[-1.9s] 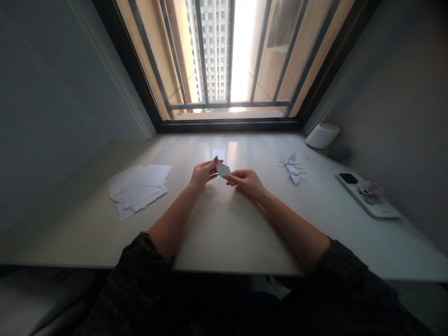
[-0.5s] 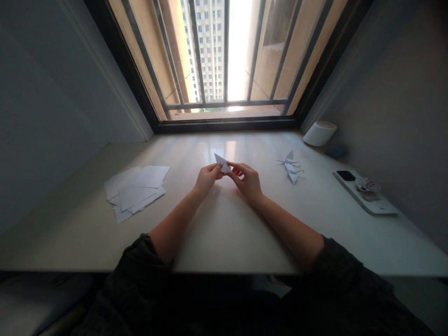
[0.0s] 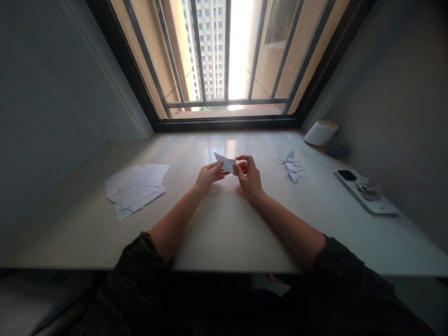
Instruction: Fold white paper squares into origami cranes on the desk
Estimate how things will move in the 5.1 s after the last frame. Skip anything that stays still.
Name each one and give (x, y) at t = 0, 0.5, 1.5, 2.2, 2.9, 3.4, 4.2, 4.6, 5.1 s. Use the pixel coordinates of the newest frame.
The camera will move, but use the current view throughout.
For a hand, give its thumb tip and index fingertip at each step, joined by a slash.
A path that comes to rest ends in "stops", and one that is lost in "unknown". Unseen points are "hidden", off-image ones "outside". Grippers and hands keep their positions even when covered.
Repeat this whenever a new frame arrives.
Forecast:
left hand: (226, 162)/(229, 164) (226, 161)/(229, 165) (225, 160)/(223, 153) (227, 164)/(225, 158) (231, 172)/(231, 165) (233, 173)/(232, 167) (228, 170)/(226, 160) (229, 172)/(229, 164) (227, 171)/(229, 166)
right hand: (235, 166)/(236, 160) (230, 167)/(234, 163) (229, 169)/(228, 167) (229, 168)/(229, 169) (232, 171)/(232, 166) (234, 170)/(231, 165) (234, 167)/(234, 164) (237, 169)/(232, 160) (229, 171)/(229, 161)

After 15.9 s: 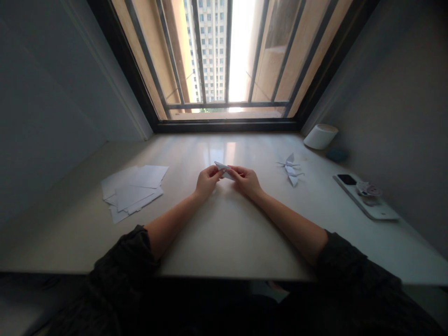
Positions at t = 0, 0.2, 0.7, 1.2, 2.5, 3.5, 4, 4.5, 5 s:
left hand: (227, 170)/(226, 172) (226, 169)/(224, 174) (226, 169)/(226, 173) (204, 155)/(206, 157) (215, 161)/(219, 166) (226, 172)/(225, 172) (223, 168)/(224, 171) (220, 163)/(223, 171) (220, 163)/(219, 171)
right hand: (229, 171)/(226, 169) (227, 173)/(227, 178) (226, 175)/(230, 182) stops

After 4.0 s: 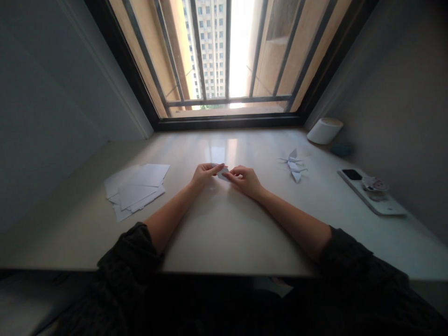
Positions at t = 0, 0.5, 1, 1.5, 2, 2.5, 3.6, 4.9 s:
partly folded white paper crane: (222, 172) (221, 171) (222, 171) (227, 162) (227, 165) (226, 166) (228, 170) (227, 167)
right hand: (225, 174)/(227, 180) (224, 175)/(226, 179) (225, 173)/(229, 180) (229, 168)/(232, 174) (226, 173)/(231, 179) (225, 174)/(232, 181) (232, 165)/(233, 174) (232, 167)/(231, 161)

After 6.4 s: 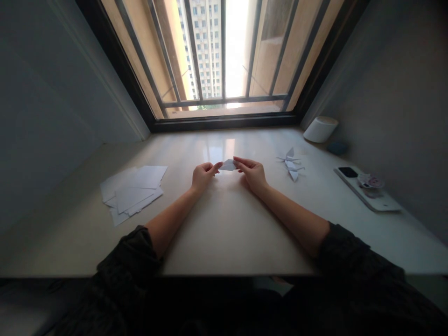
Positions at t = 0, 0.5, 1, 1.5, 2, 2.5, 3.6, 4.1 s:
left hand: (221, 163)/(216, 174) (224, 168)/(224, 161) (224, 169)/(224, 163) (227, 169)/(227, 167) (225, 167)/(225, 165) (224, 167)/(223, 163) stops

